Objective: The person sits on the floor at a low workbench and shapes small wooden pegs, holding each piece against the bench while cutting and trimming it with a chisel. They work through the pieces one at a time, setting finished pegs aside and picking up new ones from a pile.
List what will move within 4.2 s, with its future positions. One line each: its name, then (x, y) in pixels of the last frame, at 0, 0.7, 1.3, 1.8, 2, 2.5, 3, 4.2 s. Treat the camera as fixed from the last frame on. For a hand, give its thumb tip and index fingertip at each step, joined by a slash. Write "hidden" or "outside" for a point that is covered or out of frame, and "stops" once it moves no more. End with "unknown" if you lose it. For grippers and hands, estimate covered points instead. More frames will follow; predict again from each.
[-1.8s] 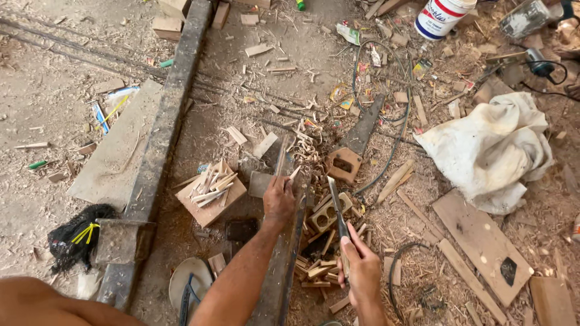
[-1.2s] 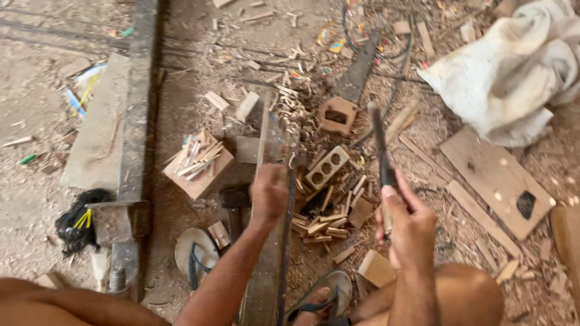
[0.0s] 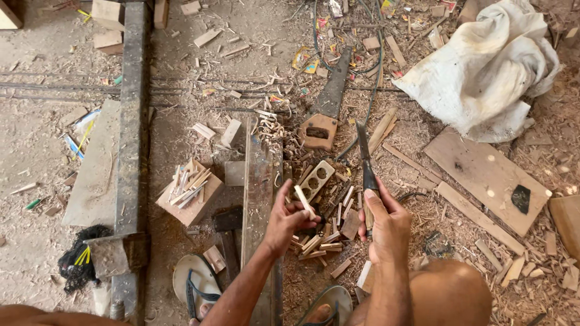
chisel with black handle: (368, 172) (336, 188) (271, 196) (272, 189) (273, 198) (271, 179) (282, 185) (267, 190)
small wooden peg: (304, 201) (261, 156) (264, 151) (266, 150) (267, 152) (266, 153) (260, 156) (265, 151)
left hand: (303, 215)/(292, 185) (258, 163)/(256, 162) (266, 168)/(258, 171) (266, 169)/(260, 171) (264, 171)/(261, 171) (263, 170)/(259, 173) (263, 169)/(262, 166) (265, 169)/(260, 171)
right hand: (367, 195)/(373, 178) (335, 212)/(344, 195) (272, 215)/(281, 198) (273, 215)/(282, 199) (275, 210)/(282, 194) (271, 203)/(278, 187) (285, 204)/(291, 188) (268, 204)/(277, 187)

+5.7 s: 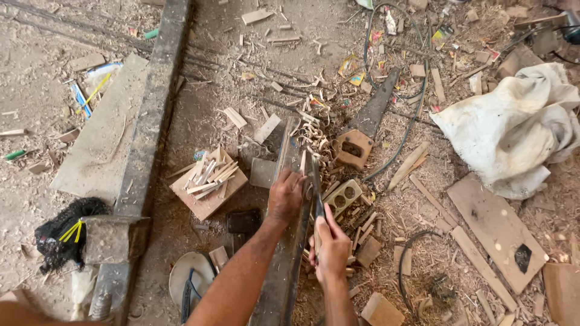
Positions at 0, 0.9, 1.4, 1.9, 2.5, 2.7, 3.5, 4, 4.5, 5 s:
chisel with black handle: (318, 199) (308, 211) (309, 192) (322, 204) (308, 198) (309, 214) (312, 189) (311, 198) (309, 201) (319, 193)
right hand: (317, 220)/(322, 204) (308, 224)/(317, 206) (308, 220)/(317, 204) (320, 222)/(327, 206) (306, 228)/(315, 212) (307, 225)/(315, 210) (312, 216)/(319, 201) (309, 218)/(315, 203) (308, 221)/(317, 205) (324, 215)/(327, 201)

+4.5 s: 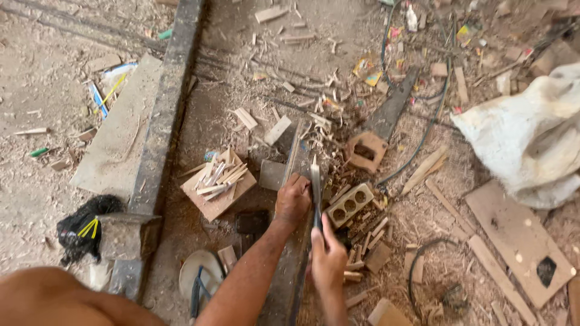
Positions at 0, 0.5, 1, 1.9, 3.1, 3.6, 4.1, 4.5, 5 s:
chisel with black handle: (317, 208) (328, 200) (421, 235) (484, 239) (327, 201) (327, 216) (319, 208) (323, 213) (317, 224)
small wooden peg: (314, 164) (314, 169) (220, 187) hidden hidden hidden hidden hidden hidden
small wooden peg: hidden hidden hidden (372, 236) (310, 167) stops
left hand: (308, 186)/(308, 183) (312, 187)/(308, 185) (236, 186)/(229, 182) (370, 243)/(370, 241) (310, 178)/(308, 173) (311, 178)/(307, 174) (310, 177)/(307, 179) stops
right hand: (315, 229)/(325, 213) (332, 224)/(336, 208) (425, 259)/(427, 237) (478, 268)/(489, 246) (328, 223)/(334, 204) (325, 239)/(335, 222) (318, 231)/(327, 212) (321, 236)/(330, 218) (315, 250)/(324, 231)

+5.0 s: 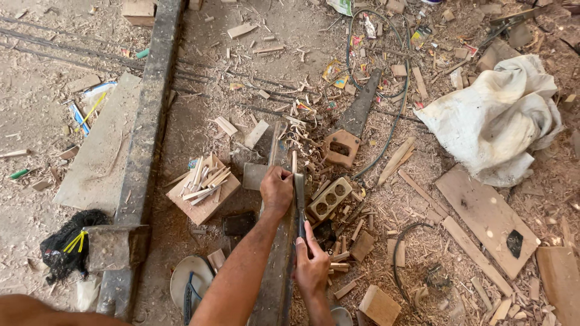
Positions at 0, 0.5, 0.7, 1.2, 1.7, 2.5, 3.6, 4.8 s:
chisel with black handle: (302, 216) (297, 209) (299, 206) (299, 209) (300, 197) (309, 202) (300, 193) (307, 200)
right hand: (302, 240)/(309, 222) (297, 234)/(305, 217) (298, 232)/(305, 215) (301, 222)/(308, 204) (300, 222)/(306, 206) (310, 220)/(316, 204) (299, 215)/(308, 199) (306, 222)/(314, 206)

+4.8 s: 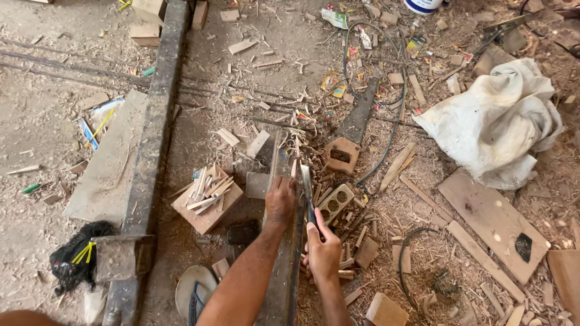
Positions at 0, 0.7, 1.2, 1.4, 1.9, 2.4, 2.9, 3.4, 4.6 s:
chisel with black handle: (310, 206) (303, 209) (303, 210) (304, 201) (304, 207) (304, 211) (305, 196) (306, 206) (307, 195)
right hand: (309, 229)/(317, 212) (303, 237)/(311, 221) (304, 224)/(312, 209) (304, 224)/(311, 209) (305, 233)/(313, 216) (304, 223)/(311, 208) (307, 219)/(313, 206) (307, 227)/(314, 210) (311, 211)/(315, 199)

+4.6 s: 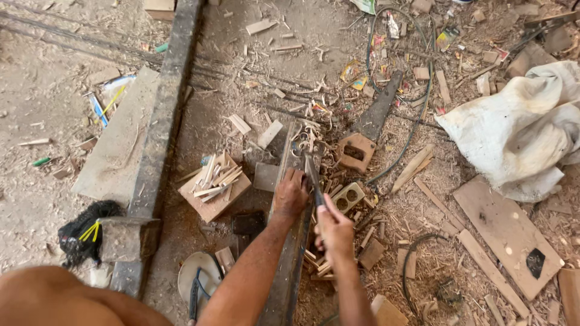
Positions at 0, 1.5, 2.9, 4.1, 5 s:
chisel with black handle: (318, 194) (339, 173) (391, 190) (416, 197) (416, 189)
small wooden peg: hidden hidden hidden (350, 251) (333, 212)
left hand: (307, 178)/(304, 177) (254, 204)/(252, 200) outside (351, 266)/(348, 260) (326, 205)/(318, 198)
right hand: (321, 212)/(326, 198) (343, 177)/(350, 156) (395, 210)/(401, 187) (422, 217)/(424, 198) (421, 209)/(425, 192)

